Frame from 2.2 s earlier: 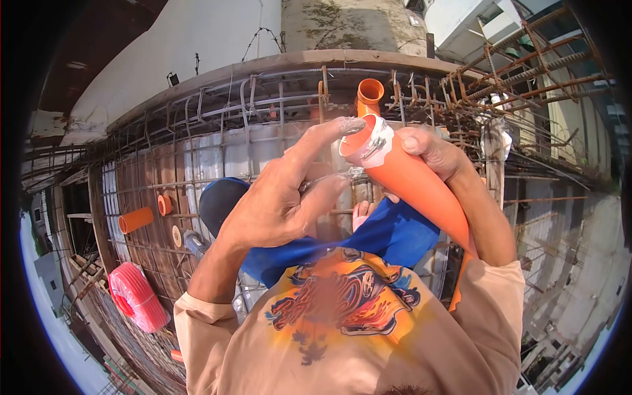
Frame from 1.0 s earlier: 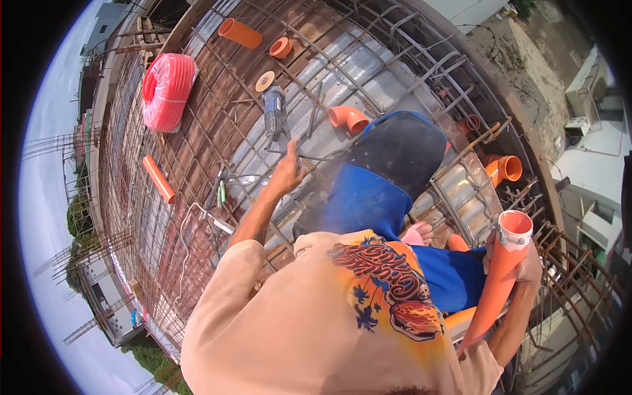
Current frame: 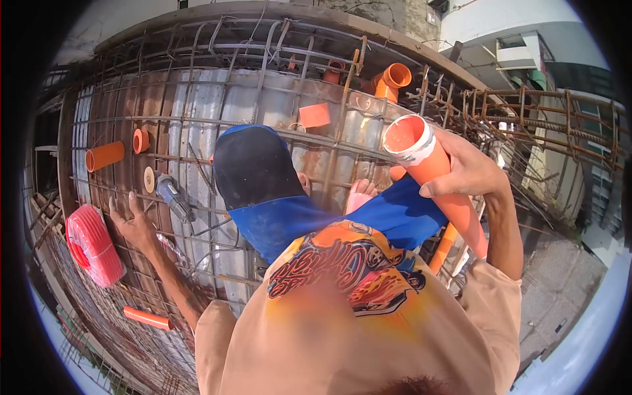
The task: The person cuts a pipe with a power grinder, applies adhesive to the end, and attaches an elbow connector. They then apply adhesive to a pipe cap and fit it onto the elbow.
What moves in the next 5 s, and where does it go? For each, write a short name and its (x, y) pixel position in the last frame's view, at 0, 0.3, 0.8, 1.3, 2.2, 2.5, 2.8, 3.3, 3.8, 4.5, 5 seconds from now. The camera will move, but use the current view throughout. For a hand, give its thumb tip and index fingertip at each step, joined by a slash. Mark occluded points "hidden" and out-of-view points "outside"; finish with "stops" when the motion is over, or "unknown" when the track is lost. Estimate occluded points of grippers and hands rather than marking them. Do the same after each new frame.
long orange pipe: (449, 193) (462, 203) (476, 211) (464, 214) (471, 211) (474, 208) (479, 207) (485, 204) (483, 197) (482, 196) (484, 187)
left hand: (129, 193)/(112, 197) (357, 139)/(382, 91) (420, 171)/(443, 84) (387, 147)/(402, 97) (364, 179)/(404, 163) (363, 190)/(410, 173) (352, 193)/(404, 184) (377, 202)/(426, 153) (350, 172)/(391, 125) (386, 181)/(430, 141) (354, 183)/(407, 169)
right hand: (428, 194)/(406, 144) (443, 197)/(421, 145) (462, 203)/(427, 165) (431, 215)/(454, 184) (439, 222)/(431, 191) (447, 218)/(431, 191) (453, 214)/(430, 190) (469, 206)/(431, 178) (470, 206)/(434, 170) (466, 186)/(425, 164) (480, 177)/(437, 174)

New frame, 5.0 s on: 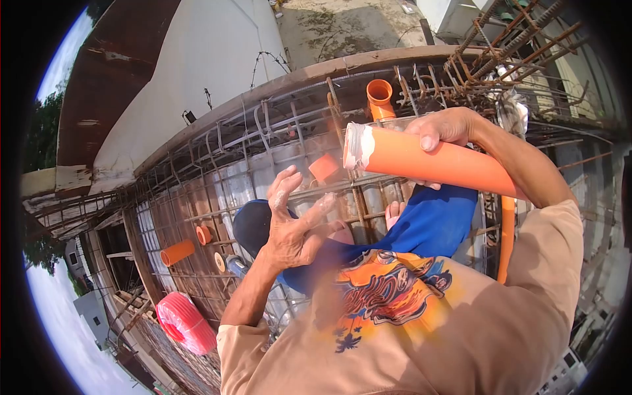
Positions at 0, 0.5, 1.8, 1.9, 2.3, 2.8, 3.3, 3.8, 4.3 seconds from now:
long orange pipe: (449, 164) (451, 171) (447, 172) (445, 170) (420, 173) (421, 178) (440, 176) (446, 171) (450, 165)
left hand: (318, 223)/(333, 198) (356, 185)/(305, 107) (315, 230)/(337, 188) (311, 236)/(335, 198) (308, 215)/(323, 194) (307, 204)/(328, 184) (307, 213)/(327, 172) (320, 225)/(346, 185) (323, 227)/(353, 212)
right hand: (424, 161)/(399, 178) (421, 176)/(393, 171) (402, 207)/(393, 164) (405, 201)/(393, 161) (406, 195)/(390, 159) (410, 202)/(385, 163) (403, 205)/(387, 168) (411, 216)/(399, 182) (424, 196)/(405, 184)

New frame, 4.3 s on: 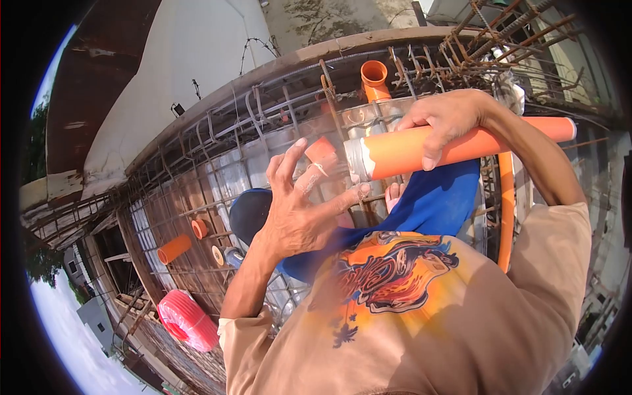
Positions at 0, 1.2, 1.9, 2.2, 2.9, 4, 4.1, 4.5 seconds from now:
long orange pipe: (462, 143) (467, 149) (466, 159) (464, 153) (462, 140) (463, 159) (463, 157) (457, 150)
left hand: (328, 212)/(361, 194) (329, 177)/(357, 177) (300, 175)/(329, 134) (322, 202)/(305, 125) (326, 174)/(305, 100) (343, 210)/(358, 145) (340, 210)/(355, 147) (336, 190)/(338, 118)
right hand: (437, 174)/(415, 163) (437, 169)/(414, 164) (445, 190)/(417, 162) (441, 164)/(421, 150) (419, 157)/(399, 114) (443, 188)/(415, 156) (445, 185)/(417, 155) (438, 174)/(409, 149)

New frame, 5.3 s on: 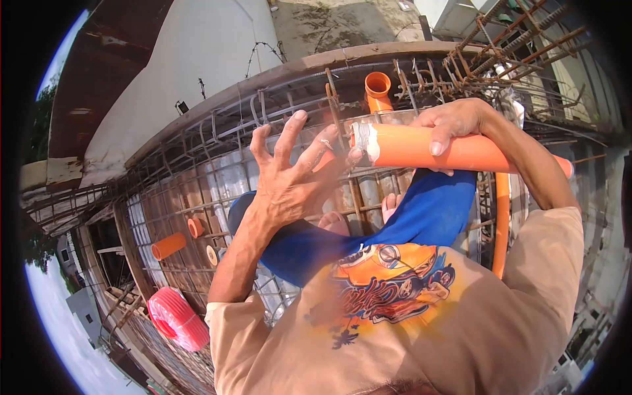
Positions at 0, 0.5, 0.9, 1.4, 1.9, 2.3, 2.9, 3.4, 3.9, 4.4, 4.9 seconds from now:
long orange pipe: (462, 151) (436, 145) (515, 95) (464, 83) (425, 85) (388, 65) (326, 32) outside outside outside outside
orange elbow connector: hidden hidden (264, 216) (264, 216) (264, 216) (268, 215) (201, 212) hidden hidden hidden hidden
left hand: (321, 173)/(354, 154) (223, 147)/(212, 108) (305, 202)/(292, 183) (301, 202)/(291, 178) (307, 203)/(296, 181) (266, 217)/(241, 209) (202, 225)/(197, 216) unknown
right hand: (430, 158)/(405, 150) (439, 152)/(405, 137) (449, 126)/(436, 95) (451, 112)/(443, 83) (433, 83)/(426, 55) (419, 31)/(412, 12) outside outside outside outside outside

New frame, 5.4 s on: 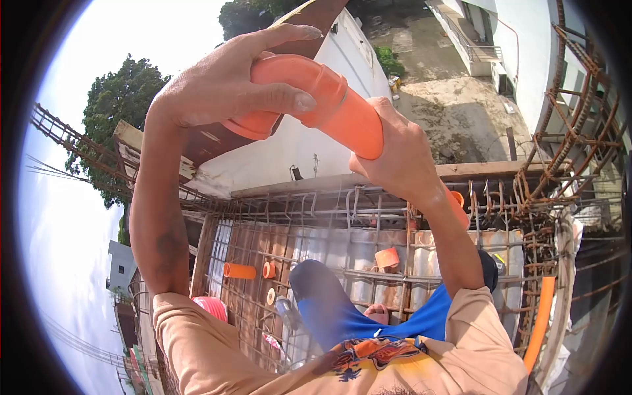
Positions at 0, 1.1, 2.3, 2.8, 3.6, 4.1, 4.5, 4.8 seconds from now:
long orange pipe: (385, 148) (354, 137) hidden (381, 201) (379, 225) (382, 206) stops
orange elbow connector: (291, 87) (228, 58) hidden hidden hidden hidden hidden hidden
left hand: (304, 98)/(305, 44) (219, 120)/(237, 76) unknown
right hand: (358, 151)/(360, 114) (352, 169)/(344, 123) unknown

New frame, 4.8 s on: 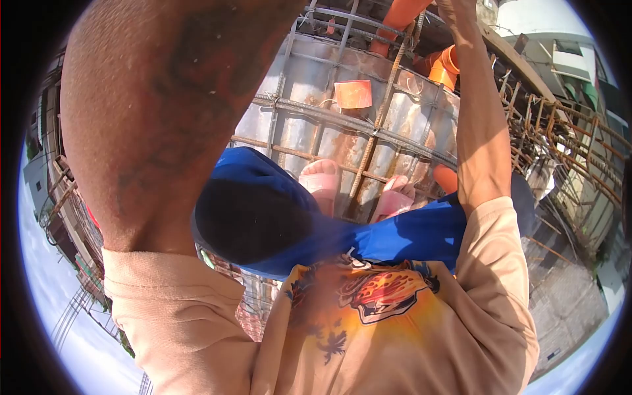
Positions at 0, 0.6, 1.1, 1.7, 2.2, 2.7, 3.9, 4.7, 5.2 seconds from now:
long orange pipe: (403, 14) (408, 0) outside outside outside outside outside outside outside
left hand: (360, 229)/(375, 129) (395, 146)/(409, 1) unknown
right hand: outside outside outside outside outside outside outside (430, 41)/(444, 22) outside

